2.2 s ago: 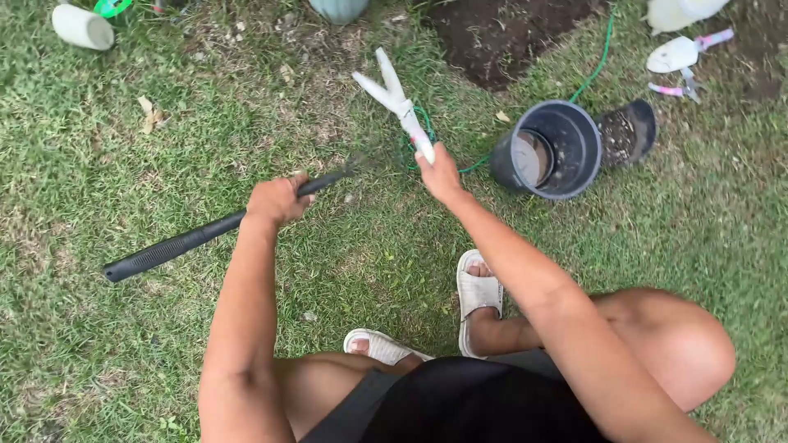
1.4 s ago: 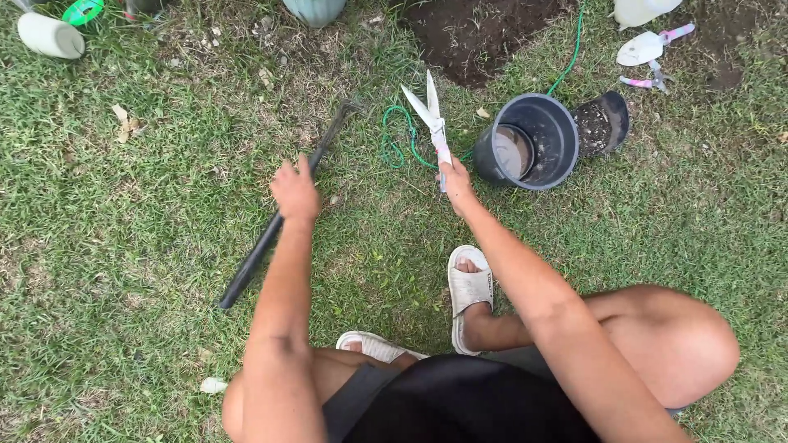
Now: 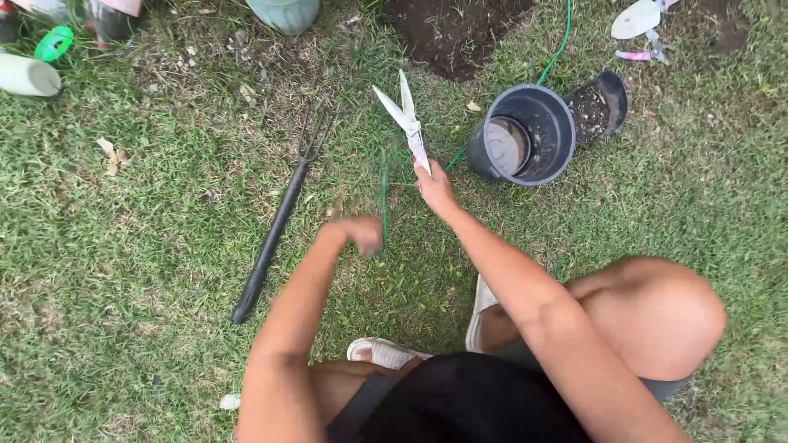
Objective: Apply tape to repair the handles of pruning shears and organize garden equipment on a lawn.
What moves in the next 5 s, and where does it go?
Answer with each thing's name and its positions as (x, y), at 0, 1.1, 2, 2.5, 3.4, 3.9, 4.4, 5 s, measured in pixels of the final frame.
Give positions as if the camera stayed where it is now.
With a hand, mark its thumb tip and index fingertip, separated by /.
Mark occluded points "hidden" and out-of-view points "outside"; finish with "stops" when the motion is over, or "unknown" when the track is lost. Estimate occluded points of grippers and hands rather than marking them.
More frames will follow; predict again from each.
green cord: (446, 169) (482, 121) stops
large dark plastic pot: (523, 135) (532, 137) (604, 59) (677, 0) (640, 3) stops
small black container of soil: (596, 108) (596, 108) (596, 108) (596, 108) (602, 91) (604, 91) (672, 47) (664, 64)
left hand: (374, 251)/(374, 243) (504, 151)/(490, 156) (604, 77)/(586, 92) (628, 73)/(617, 66) (593, 99)/(582, 92) (615, 105)/(606, 88) (610, 106)/(603, 91) (603, 116)/(598, 100)
right hand: (416, 166)/(419, 162) (544, 178)/(537, 188) (650, 97)/(646, 94) (748, 21)/(737, 24) (686, 54)/(674, 73) (689, 74)/(682, 76) (744, 45)/(747, 40) (692, 71)/(685, 71)

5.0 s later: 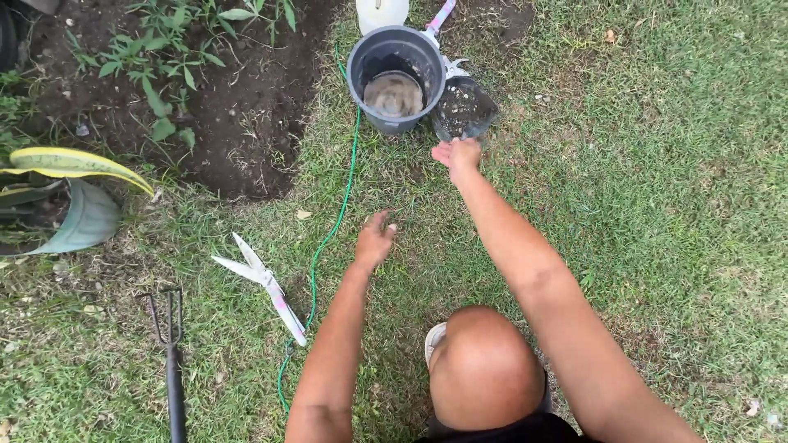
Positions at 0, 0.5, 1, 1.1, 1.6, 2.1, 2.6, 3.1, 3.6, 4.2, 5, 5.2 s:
white-handled grass shears: (267, 278) (267, 278) (272, 271) (274, 272) (312, 264) (314, 248) (289, 263) (305, 240) (435, 213) (417, 191) (443, 224) (447, 223)
black hand cultivator fork: (175, 375) (175, 375) (175, 375) (175, 375) (175, 375) (175, 375) (196, 387) (252, 336) (313, 342) (334, 316) (345, 329) (345, 329)
green cord: (335, 229) (335, 229) (335, 229) (335, 229) (335, 229) (335, 229) (335, 229) (335, 229) (335, 229) (335, 229) (280, 257) (252, 275)
left hand: (394, 226)/(386, 209) (343, 268)/(338, 263) (273, 339)/(265, 340) (270, 350)/(243, 357) (288, 353)/(280, 348) (190, 414)/(163, 415) (153, 424)/(117, 432) (223, 368)/(209, 371) (324, 322)/(309, 315) (349, 304)/(337, 291) (282, 279)/(274, 283) (260, 291)/(246, 283)
right hand: (460, 139)/(455, 139) (390, 227)/(389, 222) (319, 303)/(318, 298) (305, 318)/(305, 313) (278, 344)/(280, 345) (279, 343)/(282, 340) (266, 351)/(266, 339) (279, 331)/(286, 322) (422, 272)/(423, 277) (414, 228)/(421, 240) (444, 277)/(445, 272) (449, 278)/(449, 276)

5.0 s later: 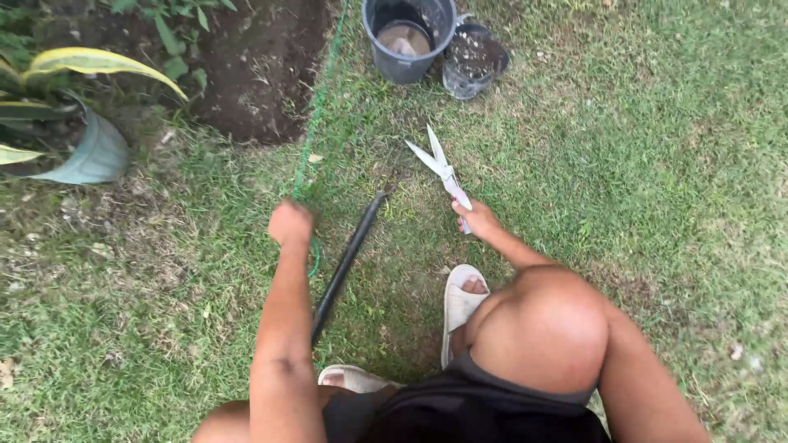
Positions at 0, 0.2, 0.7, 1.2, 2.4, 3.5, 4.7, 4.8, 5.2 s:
white-handled grass shears: (447, 175) (451, 175) (455, 153) (465, 162) (425, 162) (412, 144) (417, 132) (414, 132) (393, 117)
black hand cultivator fork: (358, 236) (358, 236) (365, 238) (379, 211) (357, 222) (353, 221) (365, 209) (361, 207) (357, 209)
green cord: (302, 166) (277, 178) (255, 185) stops
left hand: (298, 204)/(290, 209) (280, 207)/(266, 198) (372, 232)/(359, 216) (384, 213)/(368, 199) (364, 220)/(346, 205) (360, 220)/(345, 210) (372, 210)/(355, 198) (366, 210)/(348, 196) (362, 210)/(342, 199)
right hand: (453, 204)/(453, 203) (457, 206)/(457, 208) (458, 178)/(461, 184) (465, 188)/(465, 195) (436, 183)/(442, 195) (422, 169)/(425, 174) (428, 146)/(439, 159) (427, 149)/(434, 159) (403, 131)/(409, 144)

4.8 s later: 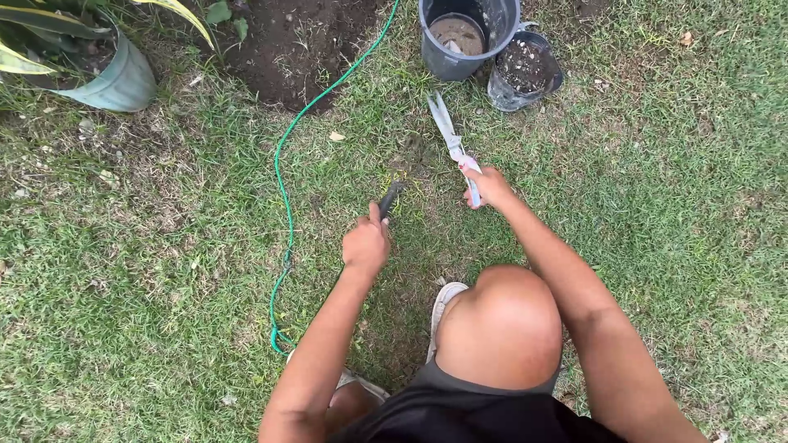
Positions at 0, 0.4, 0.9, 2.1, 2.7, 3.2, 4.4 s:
white-handled grass shears: (454, 145) (436, 124) (430, 117) (426, 114) (412, 125) (429, 161) (394, 150)
black hand cultivator fork: (378, 219) (374, 220) (373, 219) (373, 215) (353, 233) (350, 239) (339, 243)
left hand: (383, 221)/(369, 202) (379, 220)/(362, 203) (378, 219)/(362, 201) (379, 215)/(362, 197) (359, 239)/(342, 220) (355, 245)/(339, 225) (345, 249)/(328, 232)
right hand: (464, 167)/(469, 179) (444, 142)/(446, 157) (437, 141)/(442, 150) (431, 130)/(437, 147) (421, 148)/(430, 160) (439, 188)/(441, 191) (403, 172)/(411, 183)

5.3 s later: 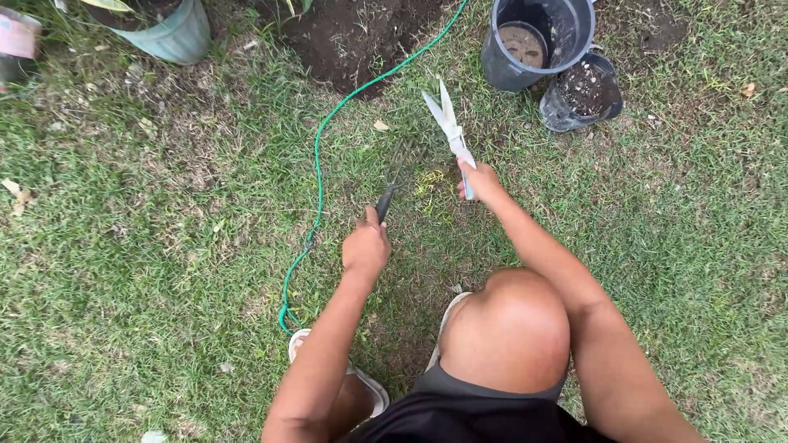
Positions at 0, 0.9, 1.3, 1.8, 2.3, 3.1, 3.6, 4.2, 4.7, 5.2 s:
white-handled grass shears: (456, 135) (458, 153) (459, 157) (465, 154) (470, 151) (450, 161) (500, 159) (501, 163) (507, 166) (507, 166)
black hand cultivator fork: (377, 221) (363, 233) (371, 248) (370, 249) (376, 254) (367, 405) stops
left hand: (381, 225)/(365, 205) (383, 224)/(367, 205) (386, 225)/(371, 210) (383, 226)/(368, 208) (377, 236)/(367, 212) (444, 209)/(448, 199) (464, 212)/(483, 197) (454, 219)/(473, 203) (461, 220)/(476, 208) (464, 219)/(477, 207)
right hand: (460, 160)/(460, 167) (467, 182)/(468, 190) (466, 181)/(470, 191) (471, 177)/(478, 193) (471, 198)/(481, 191) (478, 204)/(473, 192) (510, 167)/(525, 162) (514, 182)/(516, 180) (506, 188)/(506, 184) (501, 186)/(505, 182)

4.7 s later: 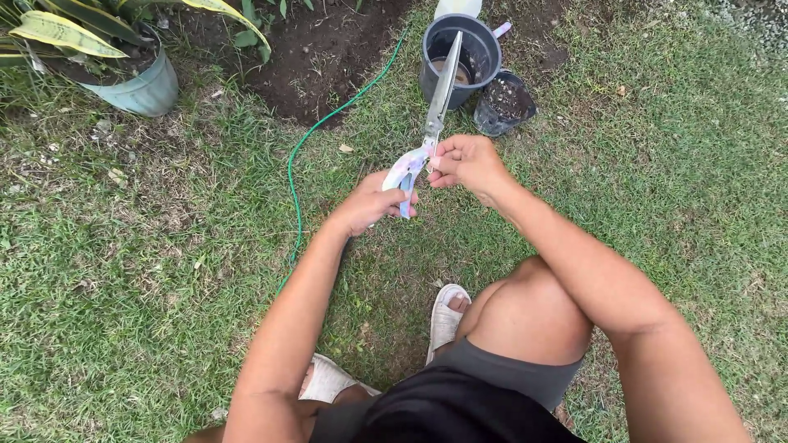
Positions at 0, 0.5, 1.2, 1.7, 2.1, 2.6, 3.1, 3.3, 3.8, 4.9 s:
white-handled grass shears: (430, 141) (429, 142) (426, 145) (423, 152) (418, 153) (412, 158) (410, 158) (409, 158) (393, 163) (373, 179)
left hand: (405, 194)/(414, 184) (407, 193)/(415, 184) (406, 194)/(415, 186) (407, 200)/(409, 200) (408, 201)/(416, 196) (408, 203)/(419, 199) (404, 195)/(419, 196) (400, 190)/(417, 194) (372, 178)/(368, 159) (381, 194)/(386, 181)
right hand: (433, 159)/(433, 157) (429, 159)/(432, 156) (426, 160)/(431, 151) (421, 164)/(430, 157) (421, 166)/(418, 175) (411, 170)/(411, 179) (412, 166)/(410, 171) (406, 174)/(398, 184) (391, 211)/(381, 193) (376, 232)/(386, 234)

